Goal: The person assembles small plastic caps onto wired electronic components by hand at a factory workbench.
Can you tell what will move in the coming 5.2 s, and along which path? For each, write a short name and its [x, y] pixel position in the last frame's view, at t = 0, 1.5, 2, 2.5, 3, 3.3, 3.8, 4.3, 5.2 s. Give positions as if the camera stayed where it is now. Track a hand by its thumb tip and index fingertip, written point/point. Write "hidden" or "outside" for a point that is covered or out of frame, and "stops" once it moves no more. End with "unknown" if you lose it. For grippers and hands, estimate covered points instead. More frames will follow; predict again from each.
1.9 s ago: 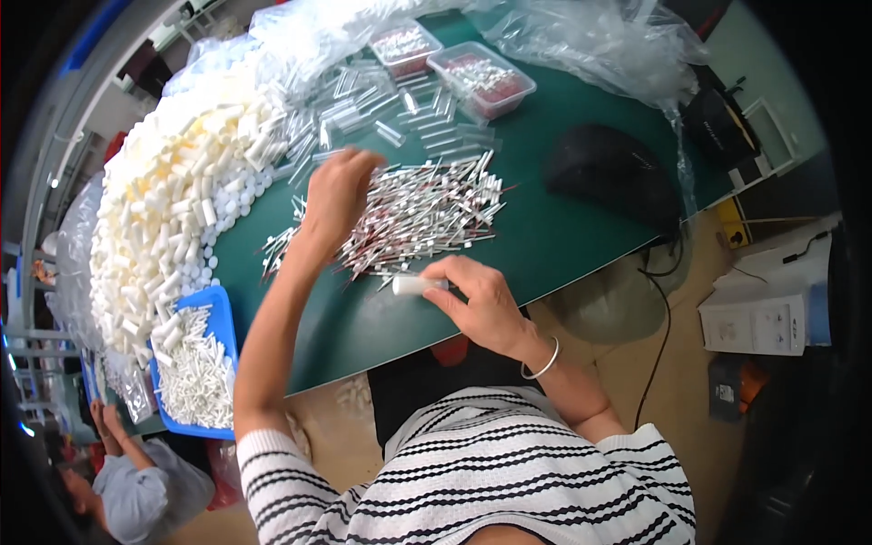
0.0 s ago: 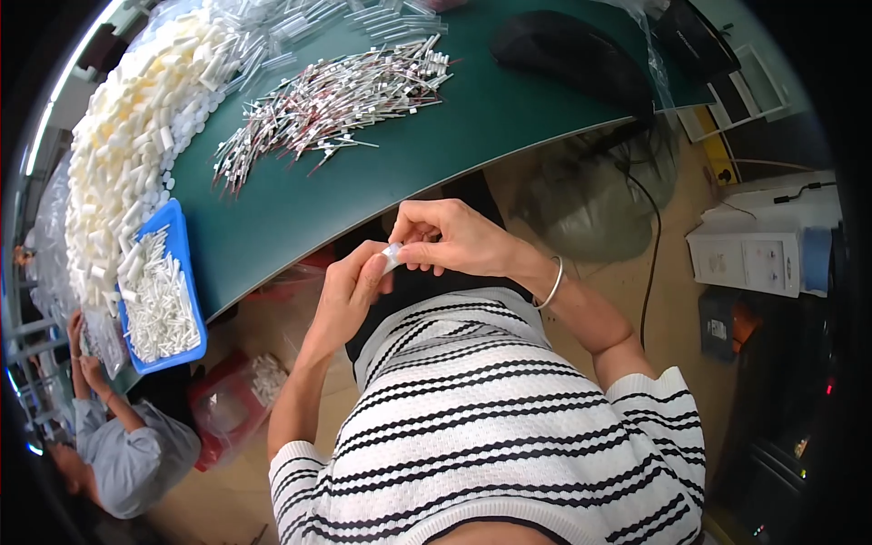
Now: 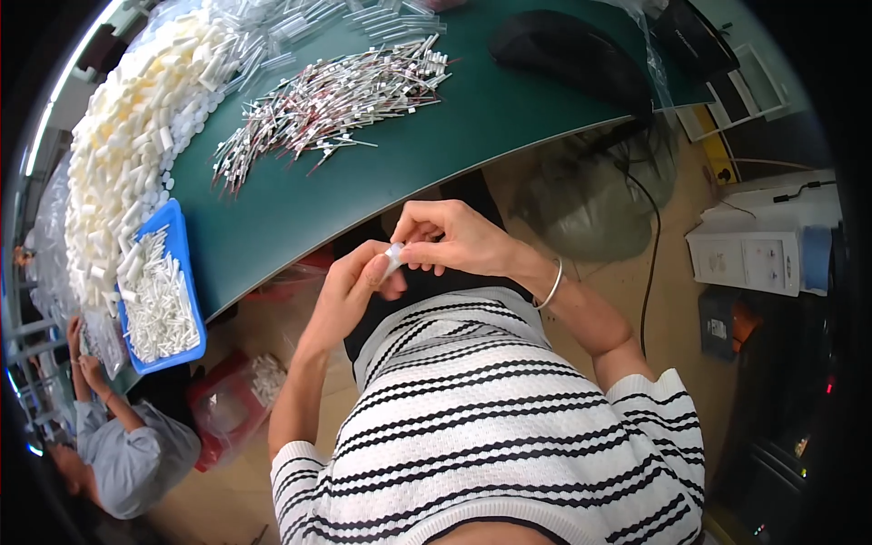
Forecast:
white cylinder assembly with cap: [391, 259] [415, 227] [396, 268] [331, 308] hidden hidden hidden hidden hidden
clear plastic tube: [387, 264] [416, 232] [398, 272] [333, 312] hidden hidden hidden hidden hidden
thin wired component: [324, 157] [324, 157] [324, 157] [324, 157] [355, 147] [349, 169] [353, 173] [355, 175] [350, 196]
left hand: [387, 256]/[402, 261] [395, 215]/[416, 209] [384, 251]/[404, 247] [327, 295]/[330, 289] [329, 188]/[325, 162] [334, 189]/[332, 181] [155, 218]/[155, 213] [183, 183]/[178, 182] [307, 207]/[315, 182]
right hand: [403, 252]/[406, 246] [420, 226]/[417, 235] [413, 285]/[391, 233] [371, 231]/[354, 195] [375, 156]/[379, 149] [359, 182]/[361, 165] [364, 179]/[368, 178] [366, 178]/[364, 179] [357, 202]/[369, 205]

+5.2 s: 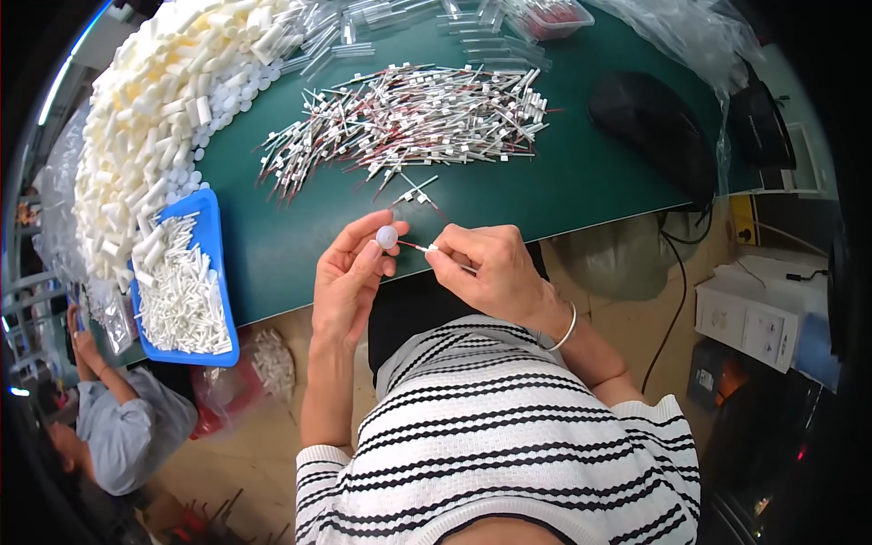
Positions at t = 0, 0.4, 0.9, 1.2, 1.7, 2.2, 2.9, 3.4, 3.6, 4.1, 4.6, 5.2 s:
thin wired component: [432, 249] [432, 260] [417, 256] [398, 271] [421, 284] [394, 256] [402, 226] [393, 240] [408, 228] [418, 196] hidden hidden
round translucent cap: [387, 237] [387, 248] [402, 258] [398, 269] [427, 265] [416, 239] [420, 213] [405, 236] [419, 223] [438, 193] [440, 194] [452, 230]
thin white sleeve: hidden hidden hidden hidden hidden [196, 228] [377, 240] [386, 245] [403, 234] [397, 203] [410, 194] [421, 242]
white foam cylinder: hidden hidden hidden hidden hidden hidden hidden hidden hidden [202, 110] [399, 213] [426, 253]
left hand: [377, 243]/[386, 213] [381, 257]/[386, 228] [399, 271]/[402, 242] [398, 279]/[397, 253] [194, 223]/[195, 216] [222, 218]/[219, 216] [374, 253]/[373, 238] [375, 250]/[380, 247] [389, 245]/[391, 235] [213, 119]/[201, 127] [378, 225]/[373, 217] [405, 253]/[422, 259]
right hand: [436, 255]/[446, 258] [435, 264]/[445, 266] [420, 263]/[425, 259] [405, 271]/[402, 278] [428, 263]/[416, 260] [419, 245]/[403, 225] [424, 225]/[410, 198] [403, 250]/[397, 228] [413, 238]/[410, 226] [439, 210]/[430, 183] [445, 205]/[429, 189] [466, 224]/[444, 223]

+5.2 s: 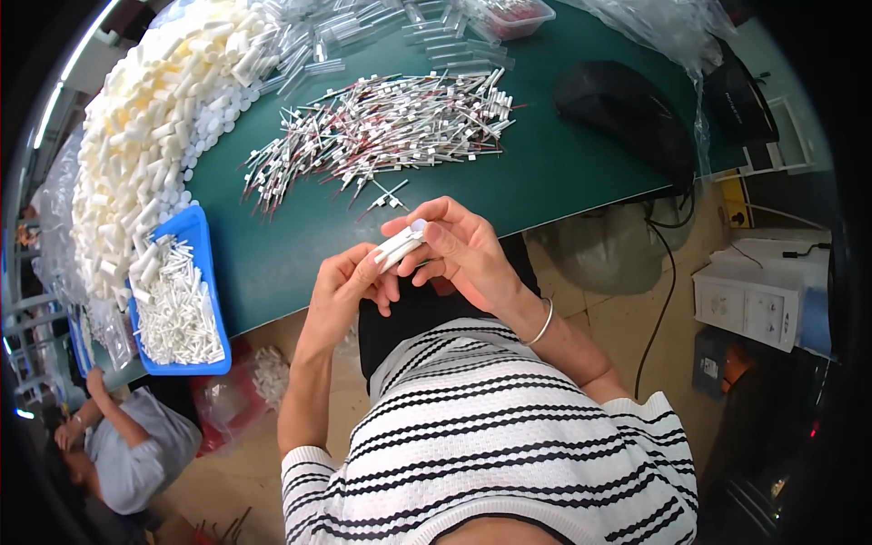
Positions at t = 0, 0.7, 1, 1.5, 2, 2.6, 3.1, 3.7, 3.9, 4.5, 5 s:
round translucent cap: [420, 228] [416, 238] [441, 223] [491, 204] [466, 252] [443, 297] [469, 246] [473, 251] [465, 249] [438, 278] [360, 316]
white foam cylinder: [398, 252] [391, 248] [405, 225] [451, 201] [420, 269] [435, 303] [467, 265] [483, 268] [474, 273] [447, 305] [362, 336]
clear plastic tube: hidden hidden hidden [395, 184] [396, 280] [430, 305] [467, 265] [483, 268] [474, 273] [447, 305] [362, 336]
left hand: [379, 254]/[398, 260] [376, 264]/[374, 243] [340, 144]/[348, 134] [386, 180]/[397, 163] [412, 286]/[414, 259] [432, 301]/[435, 303] [468, 257]/[475, 259] [466, 248]/[480, 243] [451, 251]/[466, 248] [435, 289]/[453, 289] [356, 325]/[358, 314]
right hand: [432, 220]/[413, 221] [414, 250]/[410, 234] [423, 238]/[420, 217] [467, 215]/[454, 193] [438, 273]/[426, 254] [451, 307]/[454, 300] [481, 265]/[454, 270] [488, 246]/[473, 274] [486, 257]/[473, 269] [457, 325]/[450, 273] [410, 250]/[395, 232]

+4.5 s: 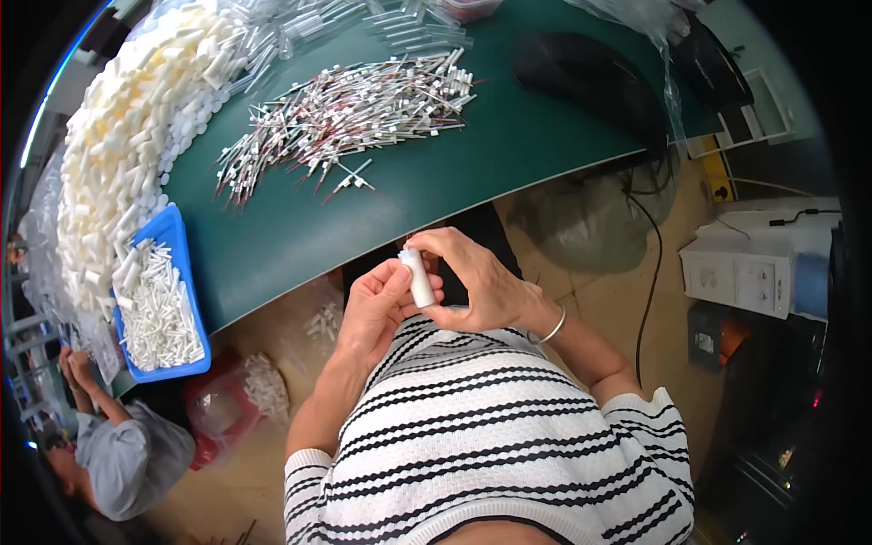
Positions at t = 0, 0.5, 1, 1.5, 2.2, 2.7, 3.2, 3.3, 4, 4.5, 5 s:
round translucent cap: [409, 255] [339, 307] hidden hidden hidden hidden hidden hidden hidden hidden hidden
white foam cylinder: [420, 282] [342, 327] hidden hidden hidden hidden hidden hidden hidden hidden hidden
clear plastic tube: [420, 282] [342, 327] hidden hidden hidden hidden hidden hidden hidden hidden hidden
thin wired component: hidden hidden [377, 146] [377, 196] [368, 226] [367, 236] [369, 244] [368, 244] [375, 240] [356, 235] [355, 266]
round translucent cap: hidden hidden hidden hidden [332, 223] [328, 228] [334, 232] [334, 235] [339, 240] [346, 238] [349, 254]
left hand: [406, 266]/[426, 266] [335, 316]/[337, 305] [196, 300]/[200, 297] [171, 202]/[164, 201] [317, 227]/[327, 204] [317, 236]/[323, 211] [324, 242]/[328, 216] [323, 243]/[328, 217] [327, 246]/[335, 224] [342, 248]/[339, 226] [227, 257]/[226, 242]
right hand: [432, 302]/[419, 247] [379, 229]/[362, 211] [378, 151]/[373, 145] [383, 198]/[382, 205] [373, 231]/[387, 229] [377, 238]/[386, 240] [381, 245]/[396, 246] [380, 246]/[395, 246] [385, 240]/[396, 242] [364, 235]/[359, 232] [346, 261]/[334, 256]

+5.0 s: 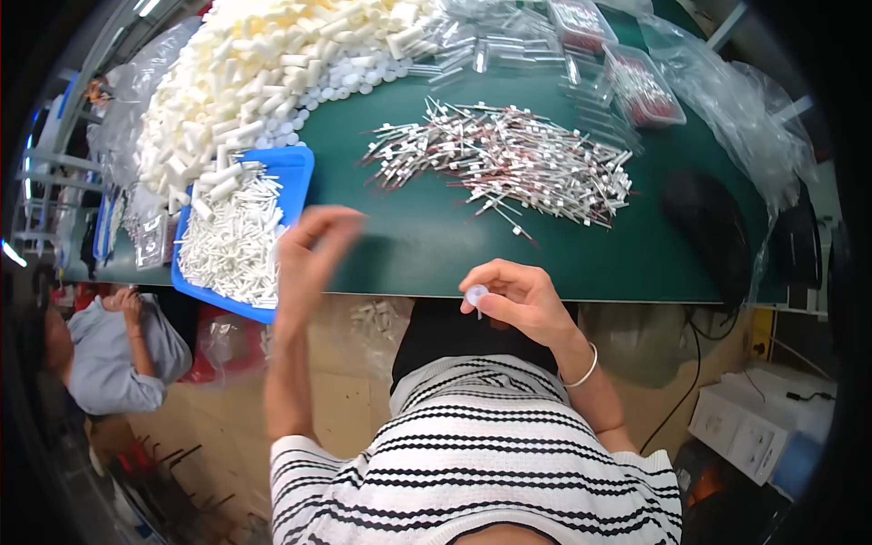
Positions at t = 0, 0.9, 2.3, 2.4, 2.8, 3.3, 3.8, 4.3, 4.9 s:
thin wired component: [478, 308] [485, 238] [513, 215] [497, 223] hidden hidden hidden hidden hidden
round translucent cap: [477, 294] [502, 233] [528, 218] [509, 223] [512, 250] [528, 247] [573, 255] [547, 292] [503, 327]
thin white sleeve: hidden [454, 249] [494, 211] [476, 218] [491, 240] hidden hidden hidden hidden
white foam cylinder: hidden hidden [426, 197] [472, 237] [482, 250] [495, 236] [540, 242] [517, 288] [491, 327]
clear plastic tube: hidden hidden hidden hidden hidden hidden [506, 239] [486, 286] [484, 327]
left hand: [347, 234]/[353, 219] [446, 260]/[450, 242] [409, 205]/[411, 193] [452, 247]/[457, 229] [463, 263]/[474, 242] [445, 98]/[441, 95] [503, 250]/[517, 226] [485, 302]/[499, 281] [490, 321]/[490, 326]
right hand: [473, 300]/[462, 289] [510, 236]/[496, 211] [533, 224]/[520, 211] [521, 226]/[507, 213] [514, 254]/[507, 242] [502, 254]/[507, 233] [550, 257]/[549, 237] [528, 297]/[526, 283] [510, 340]/[512, 331]

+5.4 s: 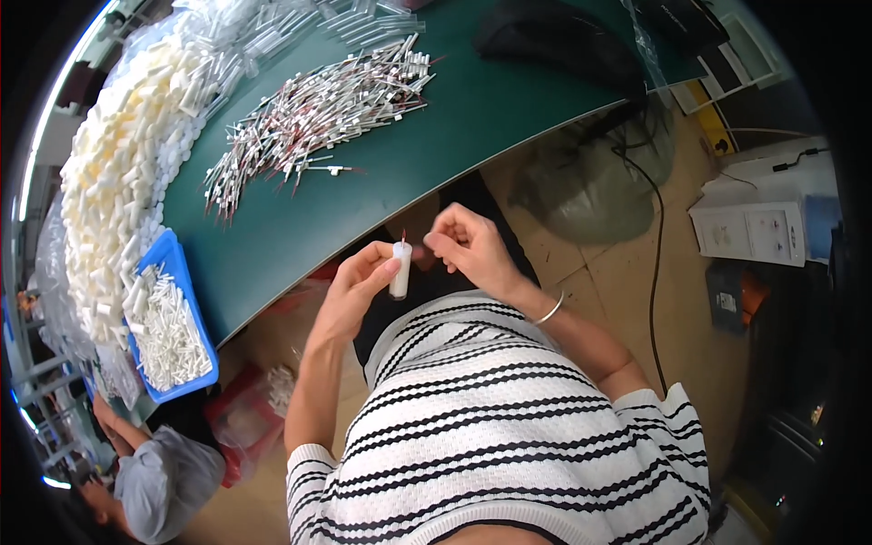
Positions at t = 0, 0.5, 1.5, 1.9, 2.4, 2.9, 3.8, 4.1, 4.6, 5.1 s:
round translucent cap: [402, 249] [418, 213] [412, 211] [409, 215] [388, 235] [376, 244] hidden hidden hidden hidden
white foam cylinder: [399, 274] [423, 235] [424, 232] [418, 232] [401, 260] [387, 271] hidden hidden hidden hidden
clear plastic tube: [399, 274] [423, 235] [424, 232] [418, 232] [401, 260] [387, 271] hidden hidden hidden hidden
thin wired component: [334, 170] [334, 170] [334, 170] [334, 170] [334, 170] [334, 170] [328, 180] [339, 210] [326, 201] [324, 223]
round translucent cap: hidden hidden hidden hidden hidden hidden hidden hidden [194, 210] [315, 231]
left hand: [399, 256]/[410, 255] [407, 216]/[430, 211] [403, 213]/[411, 213] [398, 216]/[411, 215] [379, 237]/[407, 227] [365, 255]/[402, 253] [221, 340]/[231, 334] [154, 247]/[153, 243] [198, 212]/[195, 211] [304, 229]/[311, 209]
right hand: [427, 242]/[430, 241] [433, 216]/[417, 241] [430, 211]/[421, 244] [422, 210]/[414, 239] [425, 254]/[420, 240] [402, 284]/[374, 232] [363, 196]/[342, 193] [354, 201]/[348, 198] [343, 199]/[341, 194] [340, 225]/[335, 216]

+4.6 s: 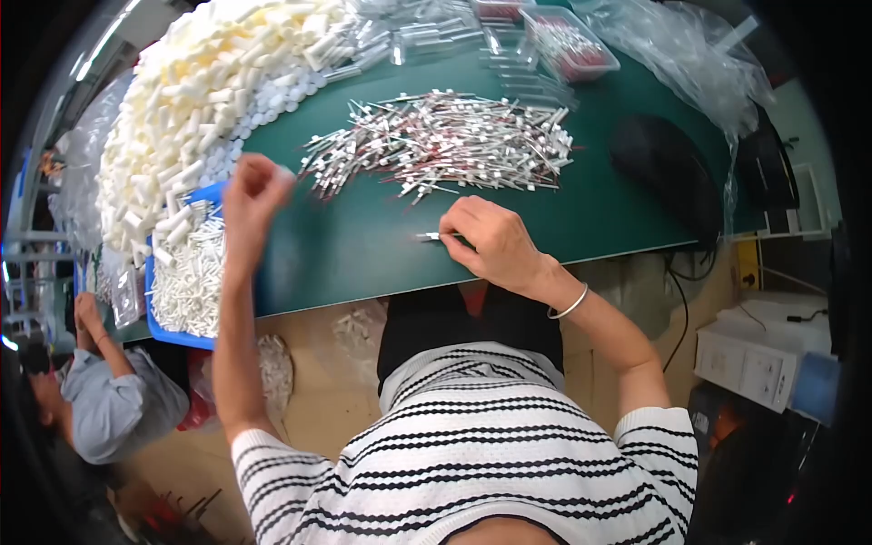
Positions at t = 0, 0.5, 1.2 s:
thin wired component: [435, 236] [431, 260] [455, 273]
round translucent cap: [283, 176] [415, 260] [416, 256]
left hand: [288, 181]/[283, 177] [406, 254]/[416, 236] [405, 259]/[415, 236]
right hand: [450, 240]/[453, 237] [444, 267]/[444, 257] [461, 273]/[469, 275]

